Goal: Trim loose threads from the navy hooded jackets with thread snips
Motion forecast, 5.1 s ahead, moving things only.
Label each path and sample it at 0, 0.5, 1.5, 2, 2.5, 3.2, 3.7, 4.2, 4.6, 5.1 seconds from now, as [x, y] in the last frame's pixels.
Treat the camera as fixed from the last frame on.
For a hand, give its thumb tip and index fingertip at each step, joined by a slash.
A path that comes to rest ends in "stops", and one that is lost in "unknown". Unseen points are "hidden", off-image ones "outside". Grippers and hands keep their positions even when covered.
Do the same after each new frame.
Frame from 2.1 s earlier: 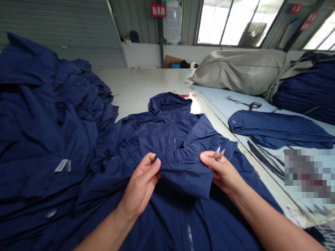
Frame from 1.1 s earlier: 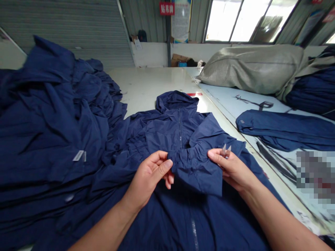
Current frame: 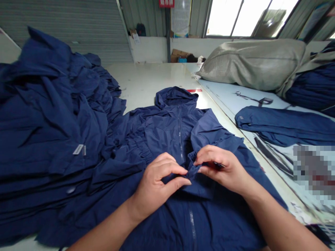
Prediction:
navy hooded jacket: [183, 165] [185, 168] [183, 168] [184, 155] [185, 153] [182, 166] [182, 163] [184, 165] [185, 165] [184, 163]
thread snips: [218, 165] [219, 166] [215, 160] [220, 147] [198, 146] [202, 159] [203, 162] [201, 158] [206, 153] [200, 153]
left hand: [187, 174]/[188, 175] [187, 175]/[185, 176] [156, 143]/[153, 148] [172, 156]/[167, 156] [179, 156]/[173, 152] [174, 155]/[182, 150] [177, 159]/[178, 162] [186, 166]/[185, 165] [184, 165]/[178, 166] [181, 162]/[178, 165]
right hand: [198, 170]/[195, 165] [202, 167]/[200, 168] [196, 162]/[199, 158] [210, 141]/[204, 131] [195, 149]/[191, 141] [185, 159]/[181, 152] [188, 162]/[189, 167] [189, 159]/[188, 162] [191, 153]/[190, 151] [198, 153]/[185, 147]

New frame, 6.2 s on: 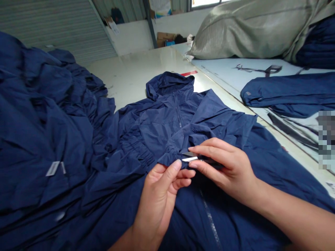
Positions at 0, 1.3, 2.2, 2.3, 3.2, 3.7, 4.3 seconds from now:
thread snips: [198, 158] [197, 156] [210, 146] [209, 144] [209, 163] [218, 142] [217, 142]
left hand: [184, 161]/[184, 162] [189, 163]/[188, 163] [198, 171]/[197, 172] [197, 169]/[195, 170] [192, 167]/[197, 175] [188, 163]/[192, 177] [189, 165]/[193, 177]
right hand: [192, 165]/[189, 153] [193, 161]/[187, 156] [191, 157]/[197, 160] [192, 156]/[197, 159] [198, 163]/[192, 168] [203, 143]/[206, 151] [202, 145]/[204, 153]

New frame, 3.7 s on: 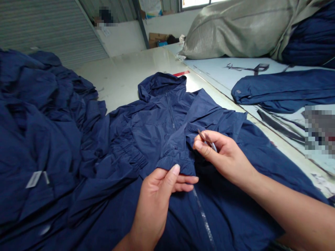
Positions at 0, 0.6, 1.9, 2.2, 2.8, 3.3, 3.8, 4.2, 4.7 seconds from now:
thread snips: [208, 142] [207, 143] [201, 160] [202, 145] [190, 161] stops
left hand: [179, 165]/[184, 179] [181, 167]/[185, 179] [186, 170]/[188, 169] [185, 168]/[186, 169] [174, 163]/[177, 165] [175, 164]/[180, 165] [174, 163]/[179, 165] [175, 164]/[179, 166] [177, 166]/[180, 166]
right hand: [193, 144]/[197, 152] [192, 146]/[195, 153] [183, 166]/[185, 169] [186, 153]/[194, 159] [184, 168]/[186, 163] [183, 166]/[187, 164] stops

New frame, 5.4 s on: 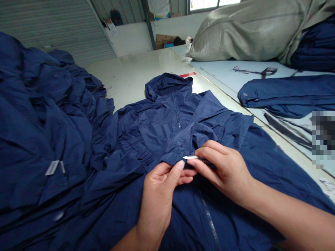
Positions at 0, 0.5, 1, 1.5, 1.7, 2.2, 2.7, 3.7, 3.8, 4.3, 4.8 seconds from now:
navy hooded jacket: [191, 163] [189, 162] [193, 168] [192, 169] [192, 169] stops
thread snips: [197, 159] [204, 154] [210, 148] [205, 152] [206, 150] [207, 148] [207, 148] [201, 154] [202, 153] [212, 148] [204, 155]
left hand: [185, 162]/[188, 164] [177, 155]/[179, 164] [182, 160]/[183, 160] [188, 161]/[192, 169] [184, 160]/[191, 165] [179, 157]/[188, 159] [187, 161]/[190, 163] [179, 159]/[180, 169] [179, 158]/[182, 162] [190, 164]/[183, 166] [190, 169]/[187, 168]
right hand: [191, 163]/[195, 165] [189, 160]/[187, 155] [199, 159]/[204, 160] [191, 163]/[196, 162] [192, 164]/[198, 161] [193, 161]/[197, 160] [191, 159]/[198, 159] [189, 168]/[196, 170] [192, 162]/[202, 170] [192, 157]/[190, 151] [189, 166]/[197, 168]

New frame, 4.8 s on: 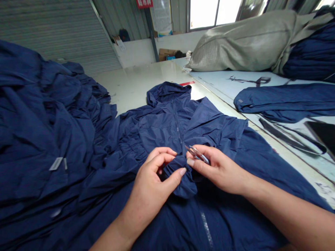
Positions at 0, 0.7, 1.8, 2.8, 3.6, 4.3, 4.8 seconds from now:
thread snips: [198, 155] [197, 159] [193, 158] stops
left hand: [185, 169]/[182, 167] [177, 156]/[180, 159] [181, 166]/[185, 157] [184, 166]/[185, 159] stops
right hand: [183, 164]/[191, 167] [181, 181]/[186, 173] [186, 163]/[184, 162] [187, 165]/[185, 164] stops

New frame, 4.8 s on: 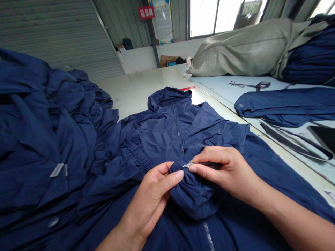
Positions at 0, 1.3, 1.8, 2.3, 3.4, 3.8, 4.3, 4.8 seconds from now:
navy hooded jacket: [189, 173] [189, 174] [189, 174] [189, 174] [189, 174] [191, 182] [202, 216] [208, 208]
thread snips: [195, 165] [195, 166] [195, 167] [197, 164] [207, 162] [213, 155] [282, 214] [277, 243]
left hand: [187, 173]/[188, 165] [187, 171]/[186, 165] [189, 172]/[187, 165] [188, 173]/[187, 166] [193, 178]/[190, 170] [188, 180]/[191, 171] outside/[189, 244] outside/[202, 243]
right hand: [189, 170]/[189, 169] [190, 172]/[189, 170] [190, 172]/[188, 171] [190, 168]/[189, 170] [187, 167]/[195, 171] [196, 164]/[190, 167] [251, 234]/[245, 218] [255, 247]/[243, 229]

